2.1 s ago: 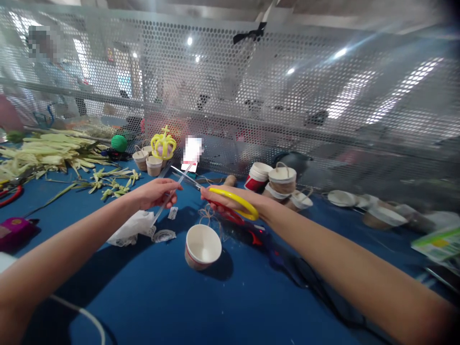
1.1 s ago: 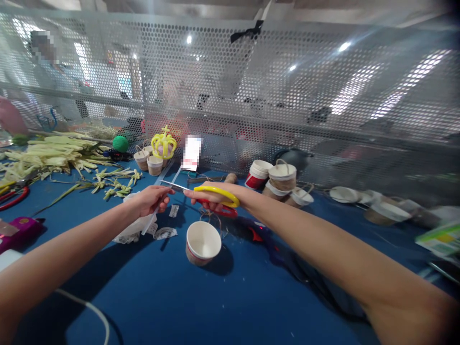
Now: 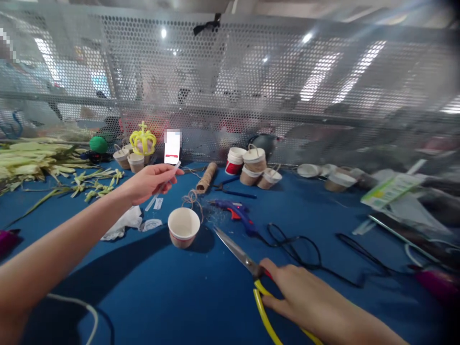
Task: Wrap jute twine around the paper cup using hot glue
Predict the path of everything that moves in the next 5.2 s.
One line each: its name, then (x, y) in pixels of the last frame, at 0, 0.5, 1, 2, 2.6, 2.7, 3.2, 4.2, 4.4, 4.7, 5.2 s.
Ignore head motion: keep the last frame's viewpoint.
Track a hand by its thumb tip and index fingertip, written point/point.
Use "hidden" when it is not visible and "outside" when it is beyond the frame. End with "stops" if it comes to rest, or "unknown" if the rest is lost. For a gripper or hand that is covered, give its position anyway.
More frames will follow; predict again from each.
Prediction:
long translucent glue stick: (162, 187) (213, 169) (186, 166) (197, 206) (207, 224) (207, 228) (209, 235) (266, 210) (275, 206) (287, 201) (322, 229)
blue hot glue gun: (236, 211) (236, 209) (239, 202) (286, 219) (268, 222) (266, 222) (260, 224) (262, 192) (258, 197) (255, 202) (258, 219)
partly twine-wrapped paper cup: (183, 228) (183, 228) (183, 228) (183, 228) hidden hidden hidden (185, 220) (190, 228) (197, 237) (193, 242)
left hand: (194, 175)/(199, 176) (243, 159)/(247, 152) (201, 140)/(199, 150) (220, 211)/(231, 210) (230, 230)/(242, 230) (233, 233)/(244, 233) (236, 238)/(248, 236) (207, 241)/(205, 237) (211, 241)/(208, 237) (212, 255)/(216, 240) (214, 231)/(210, 247)
right hand: (286, 293)/(277, 280) (258, 207)/(259, 209) (265, 214)/(266, 218) (303, 247)/(305, 260) (298, 236)/(310, 265) (296, 236)/(308, 265) (284, 242)/(297, 270) (280, 213)/(280, 216) (277, 218)/(275, 222) (268, 228)/(268, 220) (258, 236)/(256, 244)

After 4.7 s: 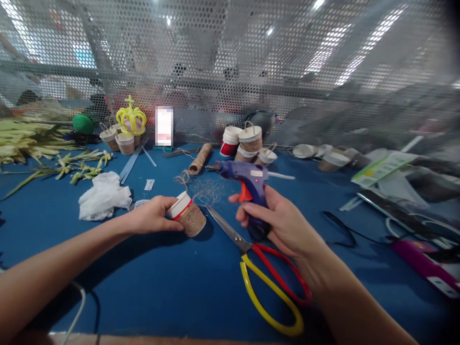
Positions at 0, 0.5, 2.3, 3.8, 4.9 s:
long translucent glue stick: (280, 176) (313, 202) (334, 238) (338, 236) (338, 241)
blue hot glue gun: (248, 179) (250, 196) (234, 222) (240, 217) (235, 223)
left hand: (204, 232)/(208, 219) (205, 209)/(202, 225) unknown
right hand: (259, 204)/(260, 197) (249, 212)/(247, 221) (243, 226)/(240, 234) (248, 224)/(239, 225) (244, 227)/(244, 237)

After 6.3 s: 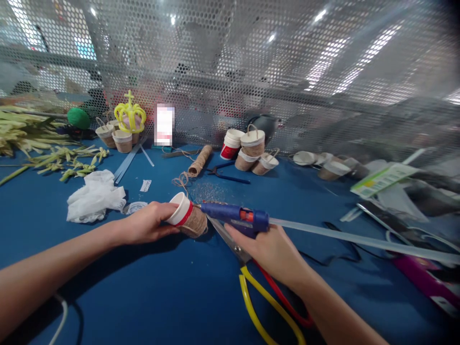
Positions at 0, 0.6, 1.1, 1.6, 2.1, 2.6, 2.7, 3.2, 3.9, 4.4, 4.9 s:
long translucent glue stick: (359, 240) (366, 242) (297, 192) (271, 196) stops
blue hot glue gun: (239, 217) (240, 222) (244, 193) (236, 187) (240, 198) stops
partly twine-wrapped paper cup: (188, 216) (187, 215) (187, 209) (182, 204) (184, 202) (190, 224) (192, 230) (193, 238) (194, 242) stops
jute twine strand: (182, 180) (182, 180) (182, 180) (182, 180) (182, 180) (199, 205) (200, 206) (203, 200) stops
left hand: (200, 232)/(208, 227) (200, 231)/(207, 225) (201, 225)/(204, 220) (198, 221)/(204, 214) (199, 221)/(204, 215) (202, 242)/(209, 235) (202, 246)/(209, 240) (204, 257)/(208, 251) (202, 263)/(210, 258) stops
right hand: (249, 230)/(240, 229) (247, 227)/(241, 230) (255, 204)/(257, 214) (253, 190)/(263, 204) (237, 206)/(235, 195) (230, 215)/(228, 218) (232, 215)/(230, 215) (232, 217)/(229, 219) (227, 222)/(223, 224) stops

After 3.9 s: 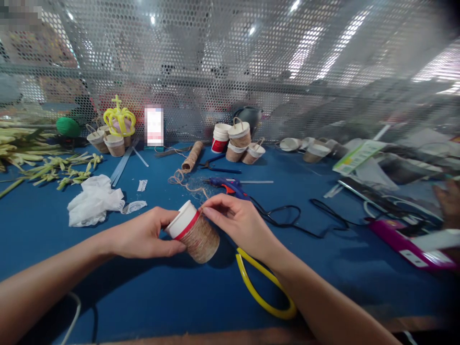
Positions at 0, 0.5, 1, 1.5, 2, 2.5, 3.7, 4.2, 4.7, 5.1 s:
partly twine-wrapped paper cup: (194, 232) (195, 231) (195, 232) (194, 225) (190, 213) (192, 214) (191, 229) (192, 236) stops
jute twine strand: (199, 195) (200, 193) (200, 194) (193, 194) (177, 180) (177, 180) (187, 197) (193, 196) stops
left hand: (203, 249)/(210, 244) (203, 248)/(211, 244) (204, 249)/(213, 244) (206, 241)/(212, 232) (205, 225)/(216, 217) (204, 221)/(216, 217) (205, 240)/(210, 231) (203, 249)/(210, 240) (206, 247)/(212, 242) (206, 241)/(211, 242)
right hand: (222, 210)/(219, 213) (223, 210)/(218, 214) (223, 212)/(218, 215) (223, 206)/(216, 196) (215, 216)/(215, 205) (215, 216)/(216, 205) (217, 218)/(216, 220) (217, 219)/(219, 227) (215, 222)/(218, 227) (215, 223)/(217, 230)

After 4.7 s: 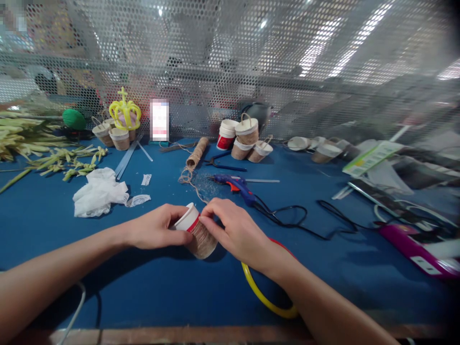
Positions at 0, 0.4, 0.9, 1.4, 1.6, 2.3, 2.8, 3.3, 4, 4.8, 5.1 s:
long translucent glue stick: (263, 180) (263, 180) (263, 180) (263, 180) (263, 180) (263, 180) (264, 181) (286, 170) (337, 220) (332, 247) (333, 246)
blue hot glue gun: (238, 184) (238, 184) (238, 184) (238, 184) (238, 184) (238, 184) (234, 183) (245, 169) (241, 214) (234, 222) (234, 221)
partly twine-wrapped paper cup: (197, 232) (196, 232) (195, 233) (198, 228) (197, 233) (190, 228) (188, 211) (188, 204) (187, 211) stops
jute twine strand: (198, 193) (198, 193) (197, 194) (191, 191) (190, 191) (185, 185) (182, 178) stops
left hand: (209, 242)/(215, 237) (210, 236)/(215, 238) (210, 236)/(217, 236) (209, 222)/(214, 227) (217, 222)/(219, 233) (213, 209)/(210, 227) (206, 193)/(208, 209) (203, 192)/(206, 207) (203, 192)/(210, 209) (205, 195)/(210, 214) (205, 196)/(209, 213)
right hand: (219, 218)/(222, 223) (219, 218)/(221, 226) (219, 219)/(220, 224) (219, 214)/(212, 216) (214, 224)/(205, 203) (214, 223)/(206, 201) (256, 192)/(257, 190) (257, 188)/(258, 188) (243, 223)/(241, 227) (242, 230)/(251, 238) (242, 230)/(252, 238)

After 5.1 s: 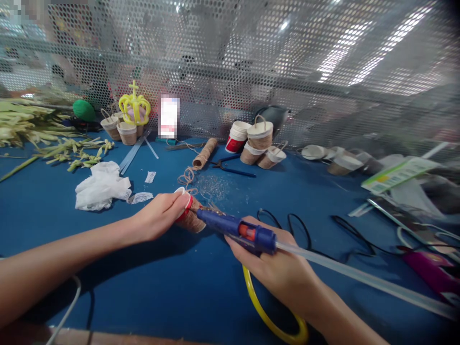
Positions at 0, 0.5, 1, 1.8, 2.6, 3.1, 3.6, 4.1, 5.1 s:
long translucent glue stick: (359, 276) (365, 268) (370, 264) (374, 247) (375, 239) (364, 276) (359, 281) (367, 257) (366, 265)
blue hot glue gun: (240, 230) (243, 227) (244, 224) (245, 218) (245, 216) (238, 234) (235, 238) (245, 227) (240, 230)
left hand: (209, 198)/(212, 217) (208, 199)/(208, 217) (206, 201)/(202, 220) (207, 205)/(208, 219) (206, 206)/(208, 217) (207, 201)/(215, 216) (207, 200)/(212, 216) (206, 204)/(204, 221) (206, 201)/(211, 215)
right hand: (247, 239)/(257, 250) (249, 233)/(247, 239) (249, 231)/(245, 235) (254, 229)/(243, 229) (255, 225)/(244, 227) (246, 241)/(253, 253) (245, 243)/(257, 255) (252, 236)/(247, 237) (251, 237)/(245, 245)

